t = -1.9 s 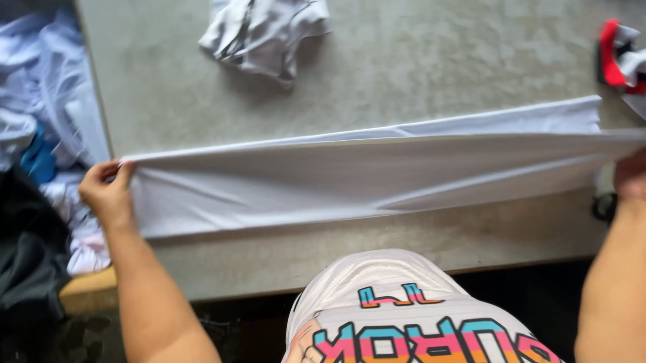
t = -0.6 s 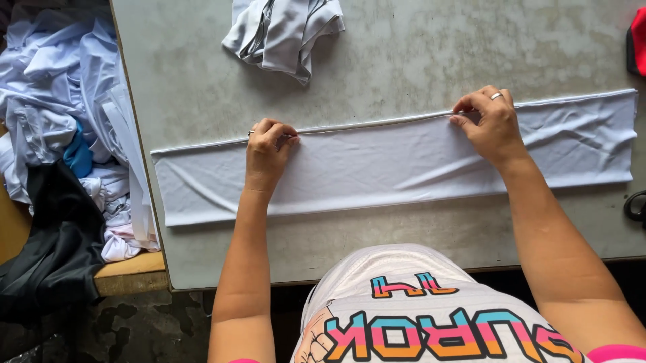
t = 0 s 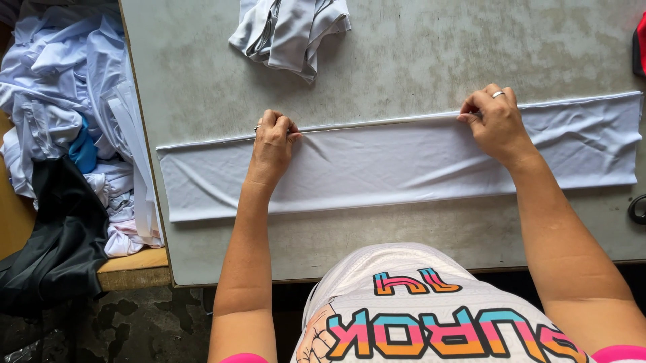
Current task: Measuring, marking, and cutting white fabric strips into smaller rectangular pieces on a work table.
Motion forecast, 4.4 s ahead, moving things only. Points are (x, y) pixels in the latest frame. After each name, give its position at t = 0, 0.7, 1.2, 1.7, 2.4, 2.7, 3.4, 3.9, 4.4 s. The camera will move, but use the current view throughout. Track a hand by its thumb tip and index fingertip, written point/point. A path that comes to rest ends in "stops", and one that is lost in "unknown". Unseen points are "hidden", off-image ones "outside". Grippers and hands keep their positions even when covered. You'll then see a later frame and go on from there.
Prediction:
long folded white fabric strip: (396, 161) (396, 158) (386, 158) (376, 155) (413, 169) (431, 159) (427, 173) (425, 172) (422, 174)
left hand: (299, 134)/(293, 134) (293, 128)/(291, 129) (277, 145)/(272, 139) (235, 197)/(204, 181) (221, 222)/(185, 215) (188, 215)/(157, 205) (174, 172)/(171, 175) (165, 180)/(158, 186) (177, 176)/(170, 175)
right hand: (458, 117)/(466, 114) (460, 115)/(465, 114) (492, 105)/(495, 107) (557, 130)/(586, 107) (540, 177)/(583, 155) (514, 135)/(530, 160) (305, 152)/(299, 148) (285, 162)/(284, 157) (288, 158)/(290, 159)

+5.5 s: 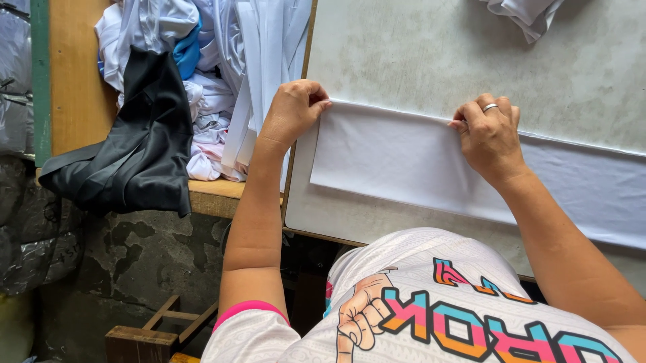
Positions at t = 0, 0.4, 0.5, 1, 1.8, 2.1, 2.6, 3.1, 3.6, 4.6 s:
yellow-brown wooden ruler: outside outside outside outside outside outside outside hidden (436, 198) (317, 190)
left hand: (328, 105)/(326, 104) (334, 103)/(323, 104) (334, 103)/(322, 104) (393, 164)/(369, 121) (417, 195)/(385, 153) (496, 213)/(457, 172) (556, 220)/(509, 178) (625, 225)/(600, 180) (410, 249)/(400, 229) (312, 199)/(303, 187)
right hand: (454, 121)/(463, 125) (504, 131)/(505, 127) (542, 144)/(542, 138) outside outside outside outside outside (595, 200)/(607, 152) (507, 196)/(509, 185)

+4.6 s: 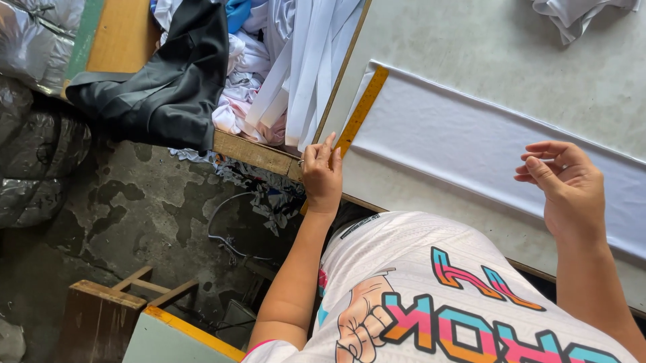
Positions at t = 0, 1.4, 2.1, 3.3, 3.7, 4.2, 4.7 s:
yellow-brown wooden ruler: (345, 139) (350, 129) (397, 131) (461, 185) (408, 144) (370, 138) (362, 142)
clear ballpoint pen: hidden hidden hidden hidden (577, 213) (450, 205) (440, 210)
left hand: (336, 150)/(332, 135) (349, 152)/(335, 136) (375, 131)/(392, 119) (466, 181)/(467, 181) (414, 142)/(411, 140) (376, 134)/(369, 120) (338, 126)/(334, 107)
right hand: (530, 160)/(532, 152) (535, 175)/(534, 167) outside unknown

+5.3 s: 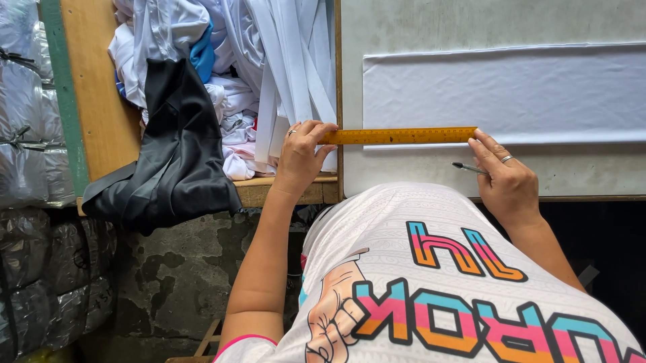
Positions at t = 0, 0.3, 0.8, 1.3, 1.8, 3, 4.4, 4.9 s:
yellow-brown wooden ruler: (389, 136) (398, 136) (399, 136) (402, 136) (398, 138) (401, 137) stops
clear ballpoint pen: (485, 172) (489, 171) (492, 173) (493, 172) (498, 174) (588, 155) (609, 162) (589, 176)
left hand: (332, 146)/(335, 128) (338, 146)/(341, 127) (338, 146)/(342, 129) (357, 132)/(365, 122) (446, 149)/(465, 141) (447, 147)/(468, 136) (447, 145)/(480, 134) (456, 148)/(485, 135)
right hand: (488, 160)/(472, 141) (494, 161)/(477, 140) (495, 161)/(479, 143) (494, 161)/(482, 141) (496, 162)/(484, 141) (575, 149)/(580, 136) (619, 151)/(615, 121) (561, 152)/(541, 152)

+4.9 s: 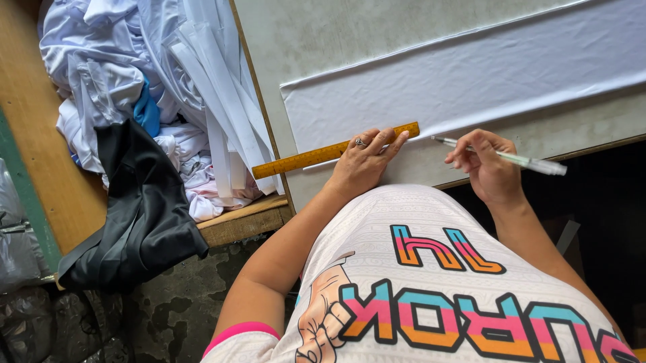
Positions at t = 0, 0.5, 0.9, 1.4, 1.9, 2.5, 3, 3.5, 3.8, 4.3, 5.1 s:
yellow-brown wooden ruler: (336, 151) (335, 151) (336, 152) (336, 151) (337, 152) (335, 152) (335, 147) (311, 87) (318, 94) (314, 92) (313, 88)
clear ballpoint pen: (499, 154) (470, 150) (466, 149) (462, 142) (483, 173) (485, 175) (491, 173) (502, 172) (500, 167) (497, 165) (496, 162)
left hand: (386, 151)/(405, 134) (390, 152)/(411, 135) (392, 152)/(412, 136) (392, 152)/(412, 137) (386, 151)/(406, 135) (358, 148)/(358, 137) (351, 144)/(346, 138) (328, 82)/(329, 81) (320, 95)/(338, 83) (371, 110)/(360, 83) (380, 113)/(362, 81)
right hand: (469, 137)/(455, 140) (436, 136)/(430, 129) (433, 136)/(427, 132) (431, 129)/(425, 124) (455, 150)/(446, 140) (471, 153)/(465, 147) (479, 152)/(468, 147) (487, 151)/(478, 145) (485, 145)/(476, 139) (483, 143)/(473, 137) (481, 141)/(471, 136)

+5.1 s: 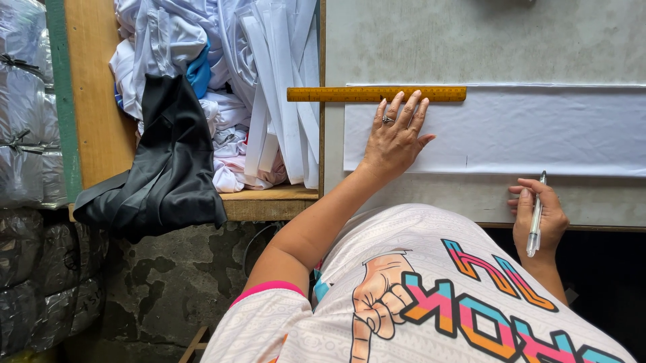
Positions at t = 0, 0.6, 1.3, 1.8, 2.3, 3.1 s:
clear ballpoint pen: (537, 214) (543, 210) (525, 83) (516, 69) (519, 66) (547, 73)
left hand: (434, 135)/(426, 101) (434, 135)/(427, 101) (445, 140)/(455, 101) (448, 142)/(457, 99) (451, 141)/(460, 97) (460, 139)/(467, 97)
right hand: (527, 190)/(519, 182) (535, 184)/(525, 176) (487, 90)/(485, 91) (487, 84)/(482, 92) (487, 82)/(483, 89) (505, 80)/(499, 83)

